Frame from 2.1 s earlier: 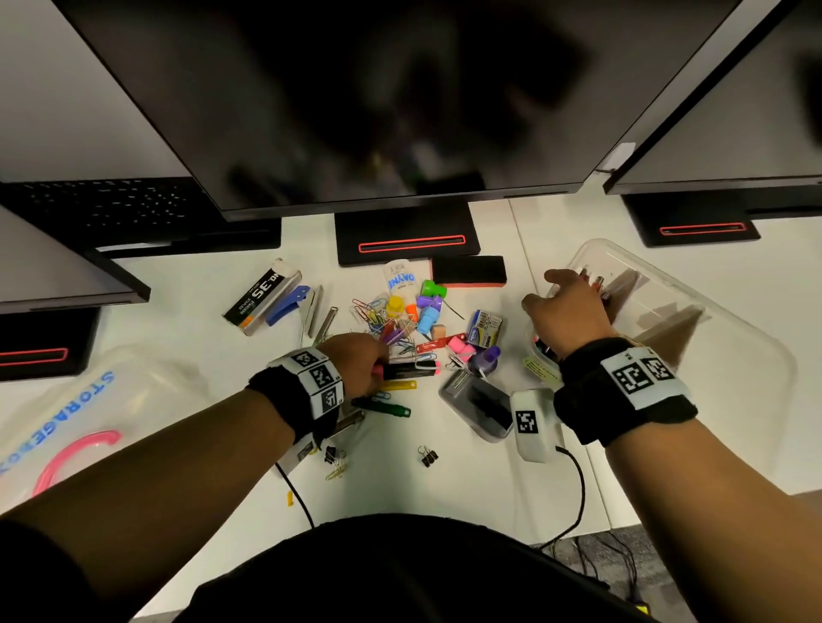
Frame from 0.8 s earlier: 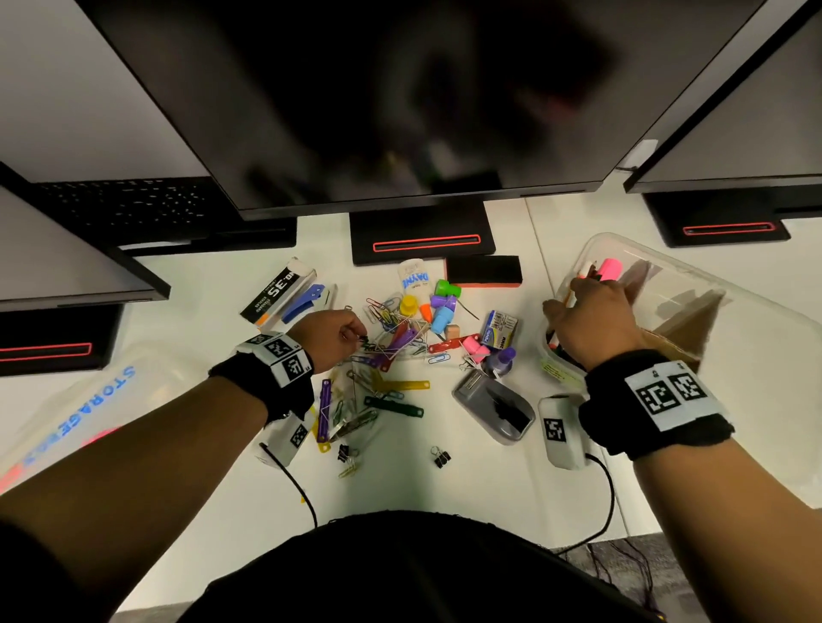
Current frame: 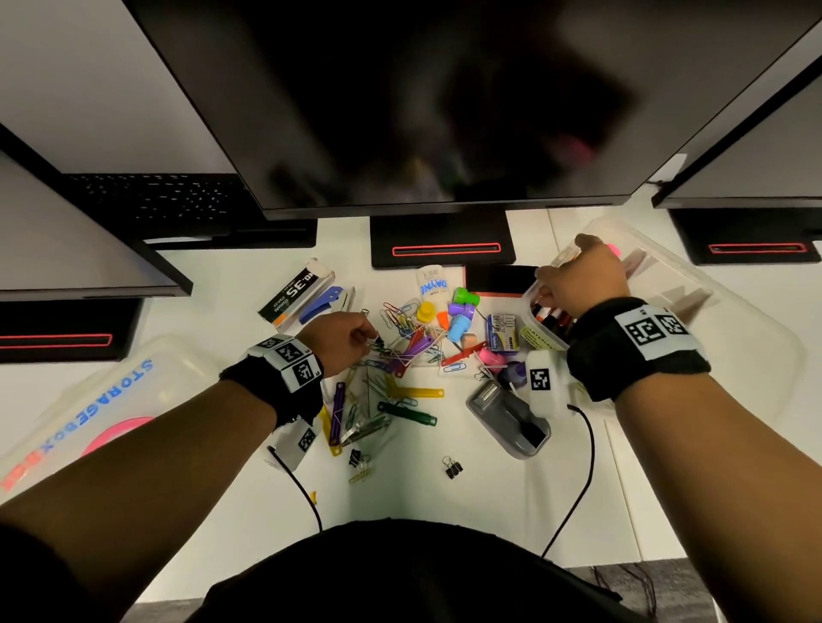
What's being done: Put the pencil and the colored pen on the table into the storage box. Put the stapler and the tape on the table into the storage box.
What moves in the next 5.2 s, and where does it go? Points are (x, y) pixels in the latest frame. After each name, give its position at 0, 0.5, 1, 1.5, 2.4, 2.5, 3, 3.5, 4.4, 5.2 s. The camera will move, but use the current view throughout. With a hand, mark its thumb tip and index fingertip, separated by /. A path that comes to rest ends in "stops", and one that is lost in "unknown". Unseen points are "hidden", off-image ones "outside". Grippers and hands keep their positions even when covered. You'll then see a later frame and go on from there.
gray hole punch: (509, 417) (509, 417) (509, 417) (468, 426) (512, 387) (540, 368) (696, 403) (658, 392) stops
black and white No.35 staple box: (295, 294) (295, 294) (295, 294) (295, 294) (295, 294) (295, 294) (295, 294) (295, 294) (303, 272) (331, 285)
green paper fastener: (407, 414) (407, 414) (406, 414) (391, 451) stops
yellow paper fastener: (416, 392) (416, 392) (405, 396) (402, 420) stops
left hand: (364, 347)/(372, 336) (352, 353)/(361, 343) (345, 366)/(353, 359) (346, 333)/(354, 334) (349, 321)/(340, 297) (343, 322)/(334, 299) (358, 327)/(352, 313) (361, 333)/(354, 324) (323, 305)/(317, 277) (320, 316)/(316, 275)
right hand: (538, 270)/(568, 244) (469, 370)/(465, 356) (455, 425)/(441, 418) (465, 421)/(482, 383) (489, 369)/(502, 331) (516, 349)/(531, 307) (675, 391)/(684, 389) (666, 377)/(671, 386) (454, 375)/(465, 369) (448, 276)/(458, 252)

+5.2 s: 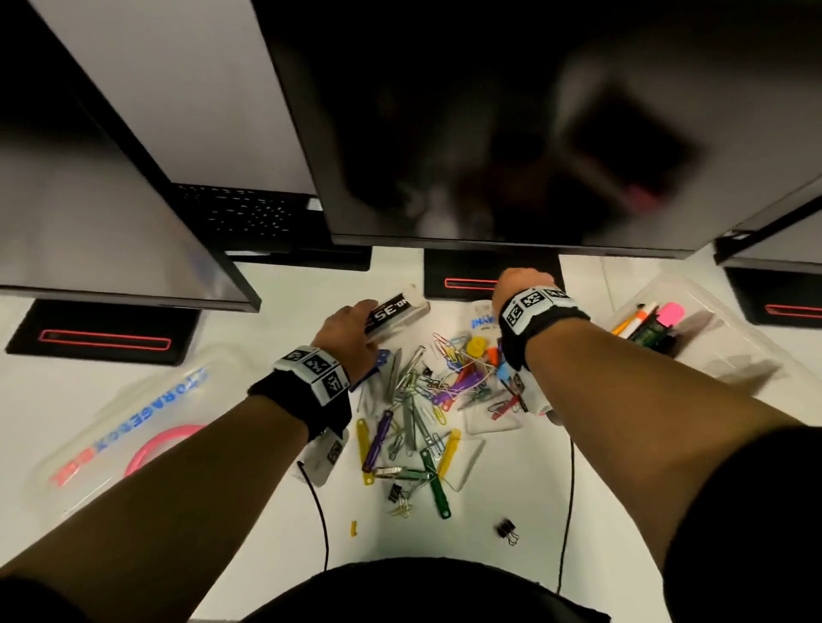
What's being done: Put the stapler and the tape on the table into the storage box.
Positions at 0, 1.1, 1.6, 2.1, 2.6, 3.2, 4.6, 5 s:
black and white No.35 staple box: (393, 315) (616, 288) (713, 361) (685, 383) (705, 373) (788, 429) (772, 421) (772, 421)
black and red board eraser: hidden (651, 294) outside (740, 397) (768, 395) stops
left hand: (375, 342)/(372, 300) (604, 346)/(625, 230) (708, 409)/(707, 354) (674, 428)/(682, 385) (709, 414)/(699, 359) (652, 393)/(667, 370) (399, 367)/(408, 358) (343, 384)/(343, 361)
right hand: (505, 315)/(515, 291) (631, 294)/(652, 286) outside (754, 422)/(770, 410) (810, 310)/(786, 354) outside (502, 420)/(500, 401) (507, 549)/(499, 493)

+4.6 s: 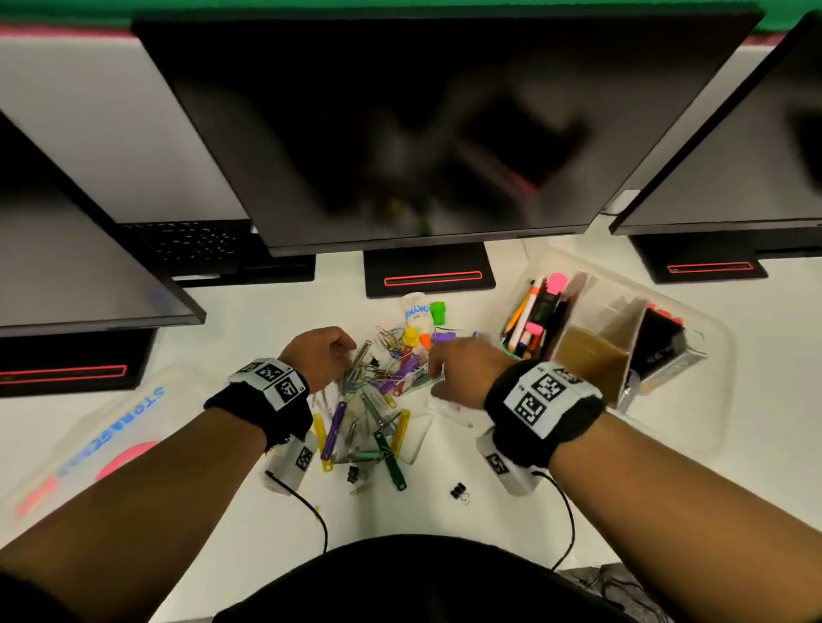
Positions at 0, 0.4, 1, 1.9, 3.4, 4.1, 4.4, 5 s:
blue stapler: (320, 366) (320, 366) (326, 363) (327, 369) (671, 383) (650, 384) (646, 388) hidden
white glue bottle with orange cap: (417, 312) (417, 312) (417, 312) (396, 314) (683, 406) (676, 391) (667, 384) hidden
black binder clip: (459, 492) (454, 491) (443, 420) stops
left hand: (343, 359)/(351, 350) (294, 383)/(293, 363) (328, 380)/(329, 348) (325, 380)/(313, 375) (660, 372)/(678, 378) (637, 400)/(647, 390) (633, 398)/(644, 386) (506, 314)/(520, 308)
right hand: (430, 385)/(430, 371) (456, 505)/(447, 460) (412, 348)/(412, 340) (415, 326)/(413, 314) (698, 391)/(721, 401) (687, 380)/(709, 384) (673, 373)/(683, 380) (623, 385)/(630, 388)

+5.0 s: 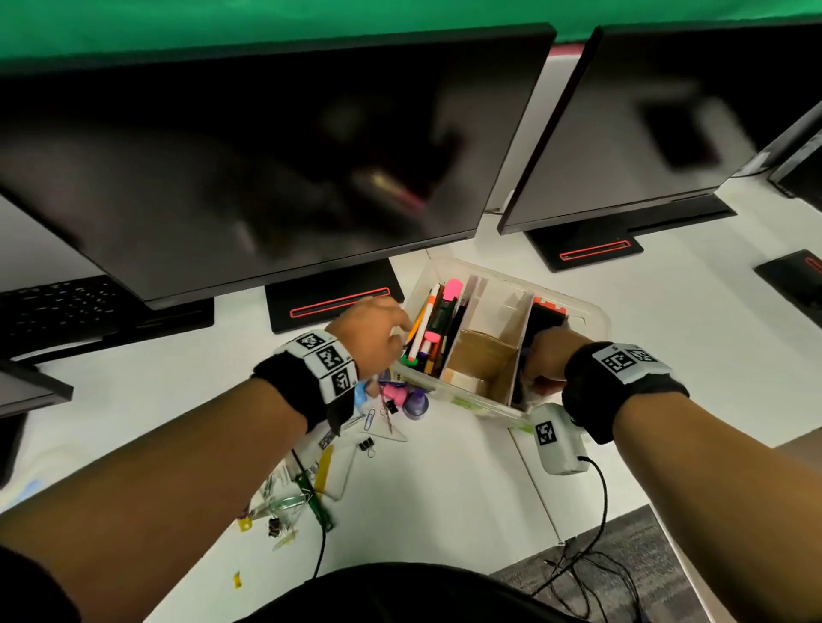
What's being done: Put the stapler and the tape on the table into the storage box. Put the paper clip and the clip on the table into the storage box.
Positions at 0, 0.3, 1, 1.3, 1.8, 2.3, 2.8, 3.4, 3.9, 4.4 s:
purple ink bottle: (415, 403) (415, 403) (415, 403) (419, 404) (428, 399) (375, 363) (415, 358) (555, 401) (527, 386) (557, 416)
pink stamp: (394, 394) (394, 394) (394, 394) (394, 394) (394, 394) (394, 394) (394, 394) (432, 468) (407, 436) (284, 419)
left hand: (402, 331)/(417, 321) (345, 365)/(358, 351) (382, 384)/(381, 374) (427, 403)/(411, 396) (438, 405)/(425, 411) (373, 357)/(368, 359) (406, 344)/(400, 337) (424, 479)/(449, 465) (405, 442)/(422, 427) (285, 423)/(305, 407)
right hand: (523, 377)/(528, 379) (527, 378)/(521, 376) (537, 357)/(528, 358) (546, 351)/(535, 354) (491, 332)/(489, 337) (387, 347)/(386, 341) (409, 332)/(415, 336) (557, 404)/(564, 392) (527, 354)/(535, 361) (363, 406)/(349, 394)

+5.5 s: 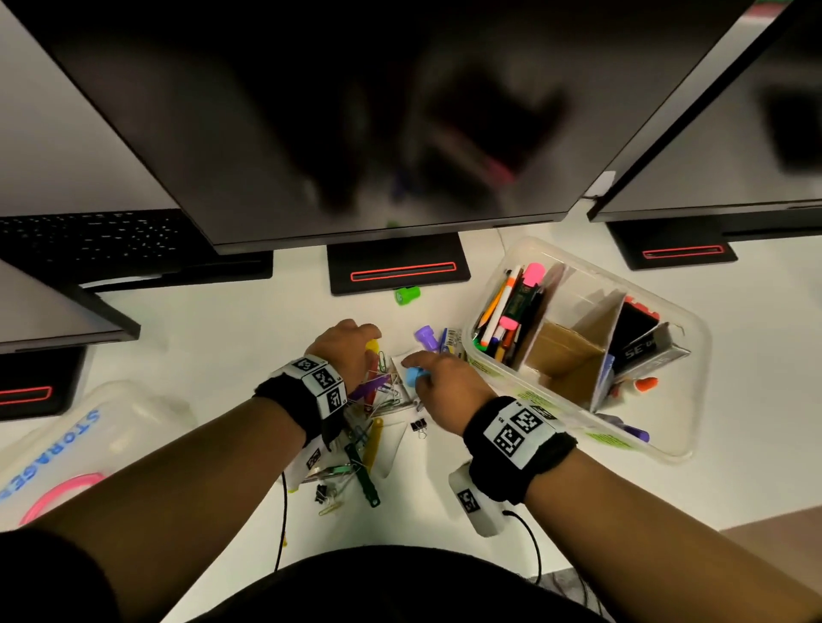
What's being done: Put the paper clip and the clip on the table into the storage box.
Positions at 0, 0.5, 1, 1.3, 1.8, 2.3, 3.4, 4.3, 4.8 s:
pink stamp: hidden (461, 320) (549, 378) stops
yellow stamp: (372, 347) (491, 324) hidden hidden hidden hidden hidden hidden hidden
light blue stamp: (414, 375) (536, 315) hidden hidden hidden hidden hidden hidden hidden
purple stamp: (426, 338) (426, 338) (426, 338) (426, 338) hidden hidden (563, 321) (537, 373) (537, 373)
green stamp: (407, 295) (407, 295) (407, 295) (407, 295) (407, 295) (417, 284) (543, 316) hidden hidden
left hand: (372, 349)/(377, 329) (483, 322)/(493, 307) (538, 357)/(563, 320) (383, 308)/(402, 304) (355, 341)/(374, 327) (359, 341)/(367, 329) (485, 328)/(491, 294) (375, 358)/(386, 349) (344, 386)/(355, 379)
right hand: (420, 374)/(404, 357) (528, 317)/(531, 308) (578, 350)/(571, 344) (457, 352)/(442, 352) (413, 351)/(415, 339) (407, 323)/(401, 291) (567, 325)/(560, 319) (439, 383)/(428, 374) (430, 399)/(414, 390)

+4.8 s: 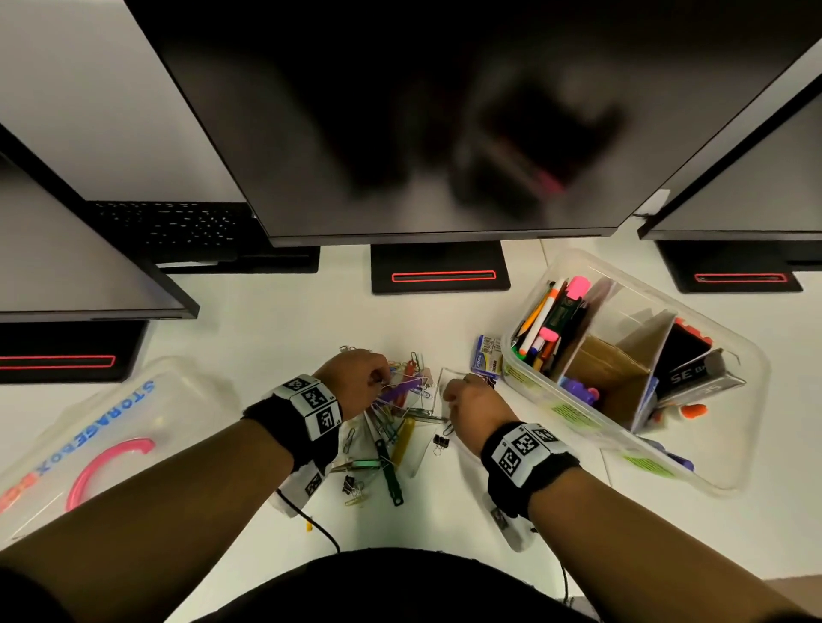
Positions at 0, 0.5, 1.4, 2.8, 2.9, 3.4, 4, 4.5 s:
small blue and yellow box: (487, 355) (487, 355) hidden (450, 340) (451, 341) (545, 385) (676, 412) (673, 419)
left hand: (378, 382)/(389, 377) (428, 375)/(431, 362) (549, 338)/(544, 327) (458, 360)/(446, 313) (458, 363)/(453, 312) (538, 414)/(576, 329) (532, 361)/(543, 358) (500, 343)/(527, 344)
right hand: (461, 404)/(445, 393) (480, 399)/(469, 390) (605, 387)/(613, 379) (558, 396)/(556, 388) (556, 394)/(558, 390) (542, 369)/(550, 354) (695, 399)/(691, 392) (652, 358)/(647, 365)

